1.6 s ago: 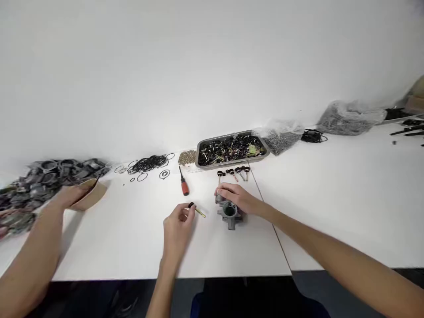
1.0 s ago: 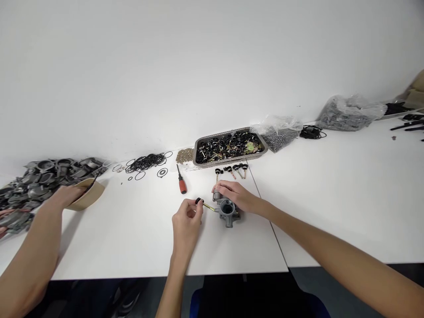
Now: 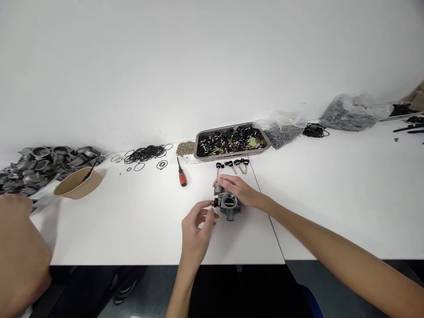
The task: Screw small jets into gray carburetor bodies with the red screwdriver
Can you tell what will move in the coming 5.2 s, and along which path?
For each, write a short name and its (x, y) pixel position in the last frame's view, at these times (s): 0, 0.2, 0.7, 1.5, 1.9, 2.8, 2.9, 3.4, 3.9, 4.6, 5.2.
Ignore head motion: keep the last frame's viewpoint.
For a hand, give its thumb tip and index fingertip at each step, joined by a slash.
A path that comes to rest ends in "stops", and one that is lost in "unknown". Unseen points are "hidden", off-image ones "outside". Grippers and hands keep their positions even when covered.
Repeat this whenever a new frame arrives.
red-handled screwdriver: (182, 176) (182, 176) (182, 176) (182, 176) (182, 176) (179, 179) (176, 177) (150, 161) (159, 163) (161, 163) (163, 165)
left hand: (214, 207)/(214, 204) (213, 206)/(213, 206) (211, 204)/(212, 203) (214, 207)/(215, 203) (210, 206)/(208, 200) (176, 183)/(180, 183) (173, 178)/(177, 177) (150, 158)/(150, 158) (156, 161)/(156, 162) (158, 162)/(158, 163) (161, 164)/(161, 163)
right hand: (219, 179)/(214, 189) (218, 181)/(215, 189) (217, 182)/(215, 191) (218, 180)/(214, 190) (218, 180)/(214, 190) (228, 165)/(224, 175) (228, 166)/(224, 176) (226, 169)/(223, 180) (227, 132)/(225, 132) (222, 149)/(221, 151) (217, 143)/(214, 146)

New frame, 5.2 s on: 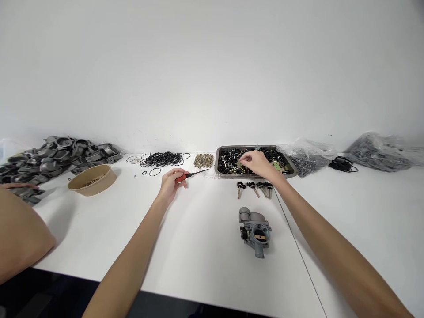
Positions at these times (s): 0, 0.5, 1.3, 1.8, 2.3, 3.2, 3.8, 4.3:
round brass throttle plate: (241, 163) (247, 191) (257, 204) (259, 213) (259, 216) (260, 228) (262, 234) (261, 233)
right hand: (243, 162)/(239, 164) (251, 188)/(251, 189) (259, 203)/(251, 199) (261, 213)/(255, 212) (264, 216)/(258, 212) (261, 232)/(254, 225) (262, 227)/(248, 220) (257, 217)/(247, 215)

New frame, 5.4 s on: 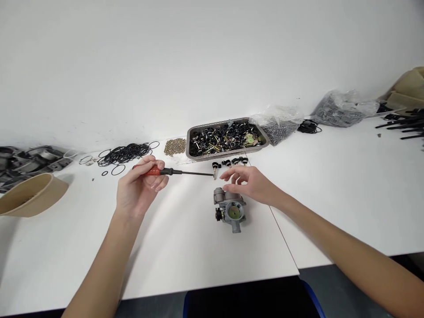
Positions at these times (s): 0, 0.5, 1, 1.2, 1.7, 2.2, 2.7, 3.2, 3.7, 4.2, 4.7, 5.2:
red-handled screwdriver: (162, 170) (167, 174) (168, 176) (169, 176) (169, 177) (170, 178) (191, 145) (187, 158) (192, 164) (210, 166) (217, 170) (226, 175)
left hand: (153, 166)/(153, 162) (158, 169)/(161, 163) (161, 170)/(163, 165) (162, 170)/(165, 166) (164, 170)/(165, 167) (165, 170)/(166, 168) (212, 140)/(196, 125) (209, 156)/(219, 150) (222, 171)/(225, 155) (232, 173)/(235, 156) (243, 177)/(241, 163) (244, 197)/(254, 165)
right hand: (224, 187)/(221, 181) (219, 190)/(217, 186) (220, 189)/(221, 189) (220, 189)/(221, 189) (221, 191)/(225, 190) (221, 191)/(226, 190) (226, 195)/(234, 191) (238, 240)/(214, 204) (226, 234)/(214, 216) stops

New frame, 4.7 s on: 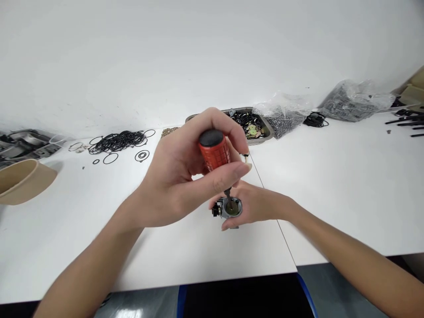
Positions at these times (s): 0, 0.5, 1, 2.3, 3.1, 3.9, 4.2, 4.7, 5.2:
red-handled screwdriver: (217, 161) (230, 167) (226, 165) (228, 168) (216, 174) (233, 170) (235, 169) (233, 168) (233, 173)
left hand: (250, 171)/(249, 154) (250, 196)/(268, 155) (253, 190)/(288, 145) (229, 186)/(277, 146) unknown
right hand: (224, 234)/(211, 211) (224, 232)/(211, 211) (223, 223)/(213, 211) (224, 222)/(212, 212) (238, 231)/(212, 202) (233, 204)/(214, 193) stops

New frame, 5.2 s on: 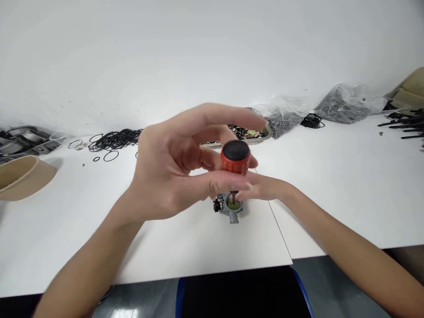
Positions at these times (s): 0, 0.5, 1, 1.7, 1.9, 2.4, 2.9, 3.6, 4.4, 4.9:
red-handled screwdriver: (235, 164) (236, 161) (230, 174) (237, 166) (240, 162) (235, 161) (233, 160) (238, 162) (232, 155) (248, 155)
gray carburetor body: (232, 205) (232, 204) (232, 214) (232, 212) (231, 205) stops
left hand: (253, 186)/(274, 136) (251, 183)/(283, 139) unknown

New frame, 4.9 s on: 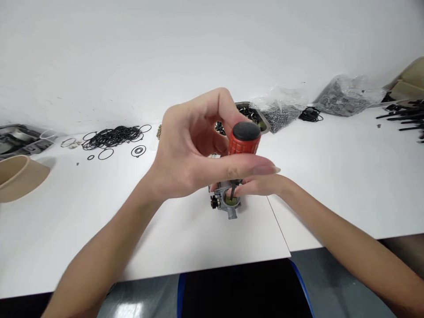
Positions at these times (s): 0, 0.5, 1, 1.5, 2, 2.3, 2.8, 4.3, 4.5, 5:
red-handled screwdriver: (243, 148) (236, 150) (227, 149) (238, 153) (246, 163) (224, 155) (239, 160) (234, 162) (232, 152) (237, 152)
left hand: (273, 168)/(257, 143) (251, 166)/(273, 137) (247, 163)/(256, 145) (272, 186)/(239, 158) (265, 194)/(267, 170) (235, 172)/(253, 154) (270, 199)/(246, 161) (257, 186)/(259, 162) (242, 161)/(266, 145) (263, 171)/(265, 141)

